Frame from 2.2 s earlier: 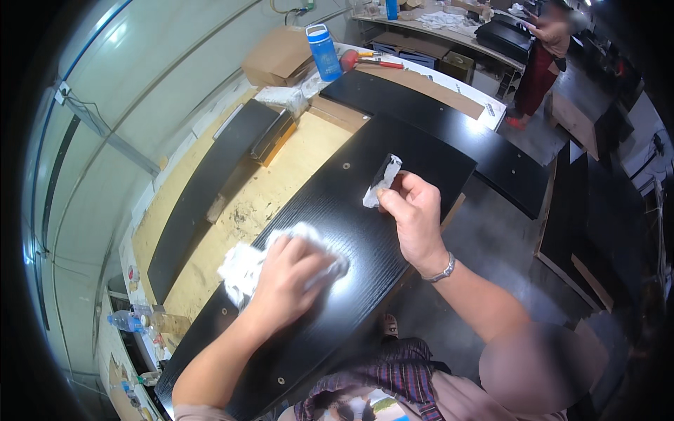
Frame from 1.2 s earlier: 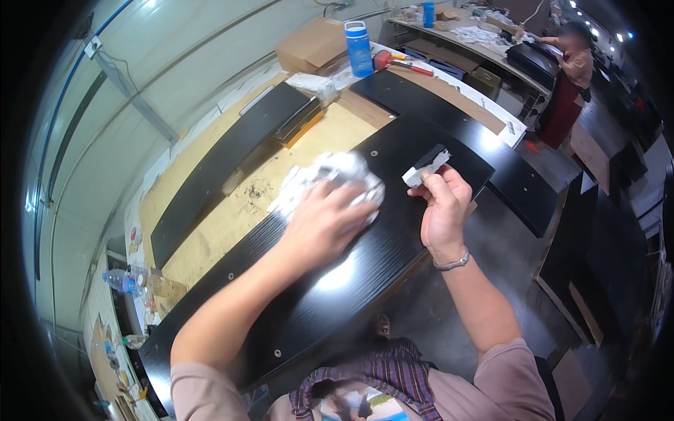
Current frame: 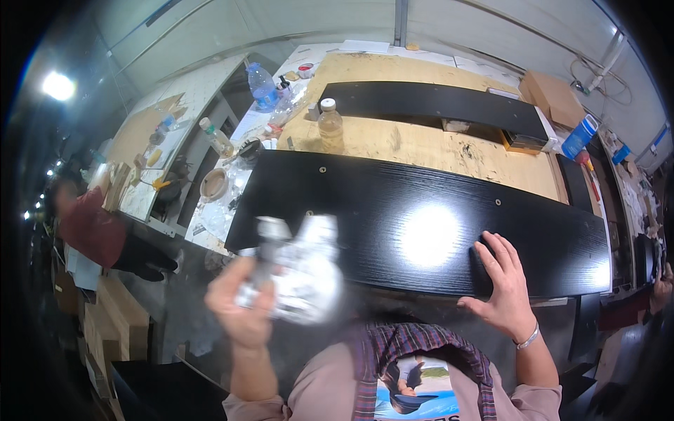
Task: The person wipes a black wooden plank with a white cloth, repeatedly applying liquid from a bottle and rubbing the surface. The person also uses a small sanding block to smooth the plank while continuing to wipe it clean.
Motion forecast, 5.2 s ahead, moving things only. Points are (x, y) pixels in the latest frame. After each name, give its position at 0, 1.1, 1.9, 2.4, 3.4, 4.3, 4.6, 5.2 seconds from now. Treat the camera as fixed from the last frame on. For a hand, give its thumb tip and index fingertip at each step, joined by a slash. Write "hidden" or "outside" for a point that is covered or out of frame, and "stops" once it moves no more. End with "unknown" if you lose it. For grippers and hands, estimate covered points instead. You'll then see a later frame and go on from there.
white cloth: (303, 276) (370, 270) (267, 200) (287, 209) (254, 224) (186, 257) (383, 288) (378, 243)
small black and white sanding block: (269, 247) (386, 227) (485, 237) (482, 237) (486, 233) (484, 230) (446, 248) (425, 176)
left hand: (277, 284)/(271, 261) (363, 264)/(358, 228) (345, 216)/(341, 207) (353, 222)/(349, 212) (323, 243)/(315, 236) (185, 227)/(183, 224) (410, 293)/(397, 260) (419, 198)/(415, 190)
right hand: (462, 300)/(476, 246) (433, 287)/(435, 244) (487, 250)/(479, 241) (485, 250)/(478, 243) (489, 247)/(477, 235) (489, 242)/(479, 232) (450, 266)/(438, 247) (476, 308)/(484, 260)

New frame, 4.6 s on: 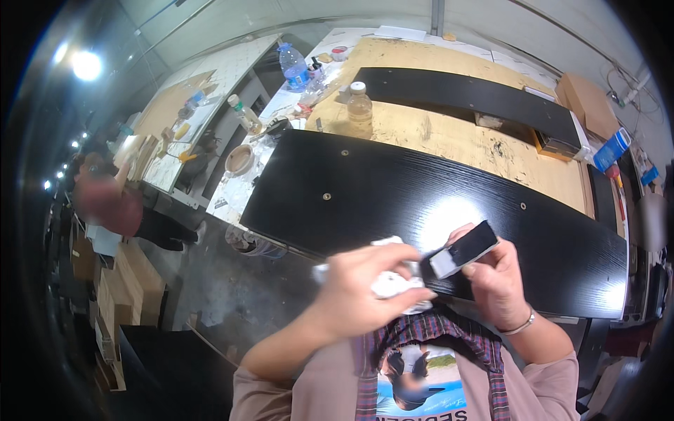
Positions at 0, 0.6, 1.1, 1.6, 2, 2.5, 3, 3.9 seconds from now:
white cloth: (392, 282) (394, 234) (421, 226) (177, 204) (195, 272) (232, 273) (263, 274) (381, 271)
small black and white sanding block: (463, 249) (452, 169) (474, 174) (231, 201) (118, 225) (163, 226) (211, 224) (387, 206)
wide black wooden plank: (432, 216) (432, 216) (432, 216) (475, 247) (456, 125) (447, 160) (417, 194) (412, 214)
left hand: (419, 291)/(410, 255) (442, 193)/(440, 183) (464, 189)/(461, 186) (116, 171)/(139, 135) (133, 258)/(142, 230) (169, 252)/(186, 232) (207, 250)/(226, 235) (387, 244)/(384, 224)
right hand: (464, 269)/(455, 247) (485, 316)/(502, 267) (498, 302)/(506, 279) (546, 289)/(549, 281) (592, 158)/(608, 140) (566, 148)/(581, 149) (517, 174)/(525, 168) (412, 236)/(399, 211)

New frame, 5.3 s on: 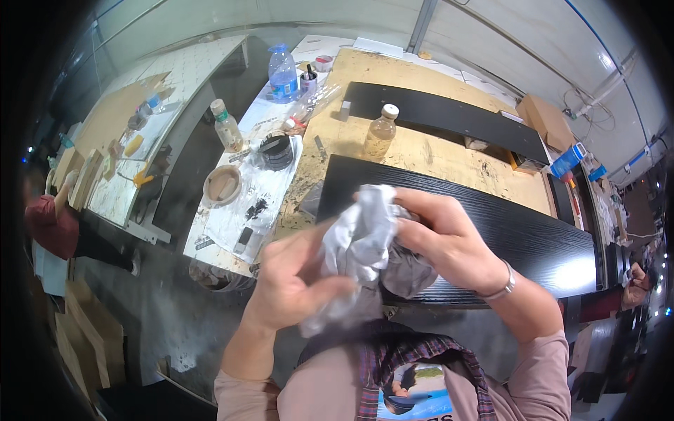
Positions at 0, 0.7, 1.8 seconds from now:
white cloth: (363, 253) (369, 229) (350, 243)
left hand: (340, 260)/(330, 224) (328, 232)/(316, 200) (339, 246)/(290, 186)
right hand: (394, 224)/(371, 203) (396, 210)/(365, 172) (336, 180)/(342, 192)

